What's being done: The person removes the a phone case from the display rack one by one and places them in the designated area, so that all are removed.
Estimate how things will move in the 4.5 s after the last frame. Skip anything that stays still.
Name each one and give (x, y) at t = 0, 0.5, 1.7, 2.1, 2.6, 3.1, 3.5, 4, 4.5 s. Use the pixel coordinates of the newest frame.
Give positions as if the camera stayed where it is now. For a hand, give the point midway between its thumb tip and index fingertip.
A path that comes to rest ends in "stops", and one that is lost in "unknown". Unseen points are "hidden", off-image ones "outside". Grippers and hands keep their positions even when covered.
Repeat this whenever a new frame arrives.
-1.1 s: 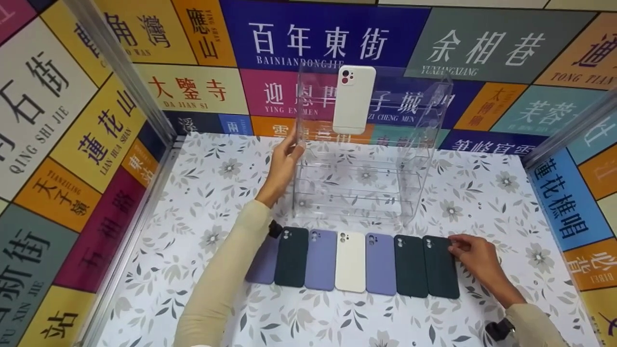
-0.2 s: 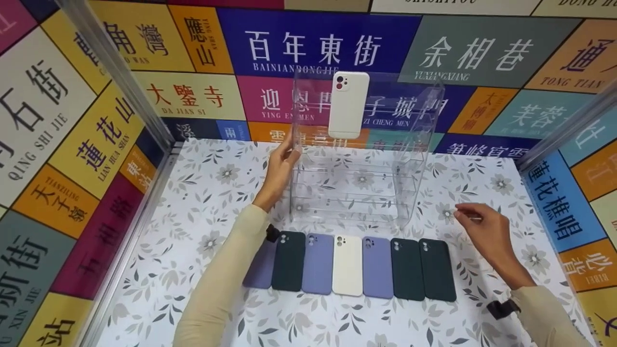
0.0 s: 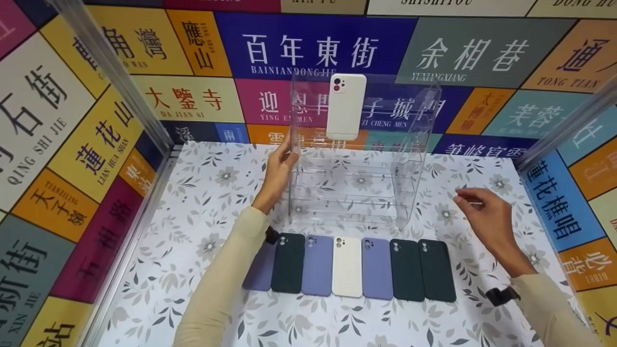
right hand: (461, 191) (455, 160) (433, 123) (425, 115) (410, 106) (395, 95) (385, 90) (377, 83) (367, 83)

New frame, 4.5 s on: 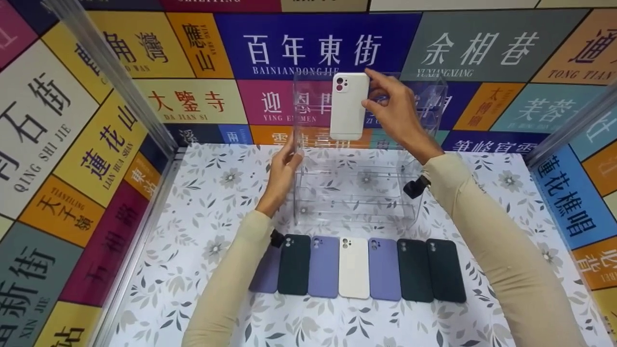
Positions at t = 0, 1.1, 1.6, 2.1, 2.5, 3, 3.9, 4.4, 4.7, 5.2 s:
white phone case: (349, 106) (373, 107) (394, 137) (406, 166) (421, 180) (438, 192) (458, 222) (473, 238) (480, 248) (481, 263)
right hand: (371, 82) (399, 84) (421, 115) (434, 146) (447, 161) (465, 173) (486, 200) (497, 212) (503, 220) (497, 234)

